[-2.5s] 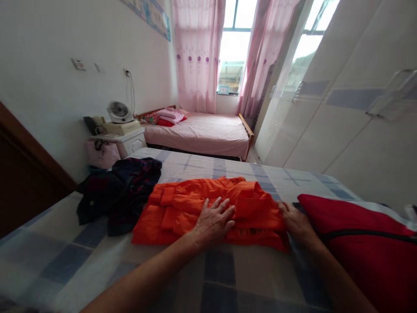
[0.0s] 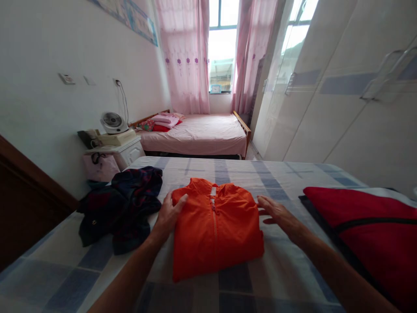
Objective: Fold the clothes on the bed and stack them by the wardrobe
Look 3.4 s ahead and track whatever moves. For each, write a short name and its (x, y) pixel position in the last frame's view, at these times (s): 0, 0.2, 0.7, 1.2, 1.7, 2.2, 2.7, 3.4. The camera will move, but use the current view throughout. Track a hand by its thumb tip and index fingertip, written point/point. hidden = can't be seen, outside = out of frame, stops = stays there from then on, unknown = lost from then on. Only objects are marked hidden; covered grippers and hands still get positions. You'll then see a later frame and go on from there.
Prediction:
orange zip jacket: (208, 227) (215, 228) (213, 230) (206, 236) (206, 227) (205, 223) (204, 223) (206, 234)
right hand: (257, 198)/(253, 199) (241, 191)/(235, 187) (240, 210)/(234, 207) (212, 202)/(210, 208) (211, 208)/(208, 213) (211, 210)/(207, 215) (214, 210)/(206, 207) (211, 208)/(206, 198)

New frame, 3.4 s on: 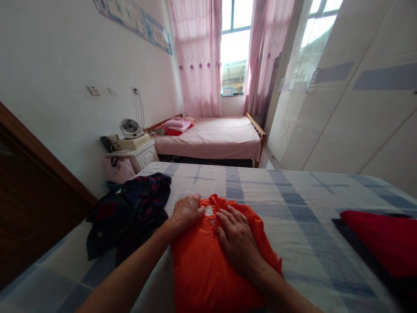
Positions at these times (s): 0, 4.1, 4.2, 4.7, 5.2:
left hand: (204, 207)/(201, 207) (198, 256)/(204, 248) (202, 260)/(207, 251) (142, 223)/(139, 209) (132, 194)/(137, 192)
right hand: (221, 228)/(215, 214) outside (326, 238)/(316, 223) (261, 236)/(255, 233) (260, 236)/(254, 236)

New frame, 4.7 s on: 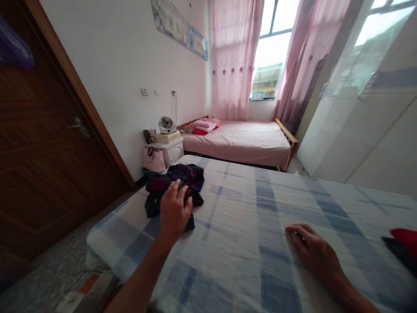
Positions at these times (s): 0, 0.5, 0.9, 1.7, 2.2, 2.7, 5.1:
dark navy and red patterned shirt: (176, 187) (188, 191) (245, 227) (247, 228) (245, 224) (244, 230) (254, 224)
left hand: (191, 198)/(188, 187) (189, 173)/(189, 173) (291, 248)/(297, 237) (247, 205)/(249, 206) (210, 179)/(210, 179) (236, 202)/(232, 194) (238, 203)/(238, 193)
right hand: (294, 234)/(287, 231) (294, 233)/(287, 233) (298, 238)/(292, 240) (299, 233)/(291, 233) (325, 227)/(314, 220) (311, 236)/(302, 220) (381, 230)/(373, 216)

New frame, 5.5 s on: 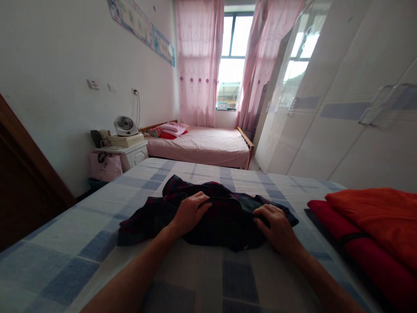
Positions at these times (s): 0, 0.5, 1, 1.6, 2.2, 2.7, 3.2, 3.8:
dark navy and red patterned shirt: (212, 216) (217, 211) (233, 182) (226, 206) (216, 176) (225, 160) (205, 237) (208, 246)
left hand: (212, 203)/(211, 207) (194, 200)/(198, 197) (208, 143)/(209, 135) (200, 209)/(199, 208) (198, 195)/(193, 178) (204, 188)/(207, 188) (166, 200)/(172, 190) (136, 213)/(143, 208)
right hand: (256, 217)/(255, 212) (282, 198)/(278, 201) (298, 163)/(297, 165) (266, 196)/(264, 189) (223, 154)/(221, 156) (267, 109)/(268, 112) (299, 247)/(291, 257) (263, 216)/(258, 215)

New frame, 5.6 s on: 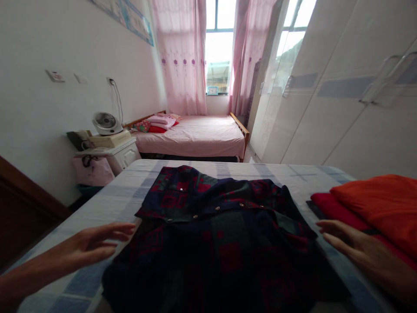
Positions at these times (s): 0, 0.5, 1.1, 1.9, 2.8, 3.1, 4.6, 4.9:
dark navy and red patterned shirt: (218, 243) (215, 237) (213, 236) (215, 242) (216, 241) (219, 256) (224, 206) (221, 218)
left hand: (123, 238)/(131, 227) (157, 197)/(153, 191) (154, 187)/(150, 178) unknown
right hand: (323, 233)/(316, 226) (279, 193)/(282, 188) (272, 181)/(273, 176) (280, 196)/(272, 198) (293, 189)/(290, 170) (279, 198)/(274, 184) (328, 202)/(322, 189) (309, 242)/(304, 224)

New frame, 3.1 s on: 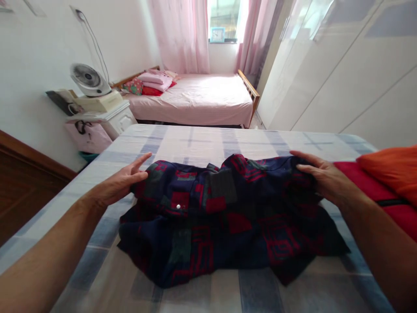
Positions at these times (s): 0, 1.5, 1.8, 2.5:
dark navy and red patterned shirt: (225, 217) (233, 173) (227, 185) (225, 188)
left hand: (153, 174)/(152, 157) (130, 182)/(135, 163) (143, 195)/(151, 179) unknown
right hand: (296, 166)/(291, 151) (361, 171)/(356, 156) (321, 209)/(316, 192) (297, 197)/(291, 188)

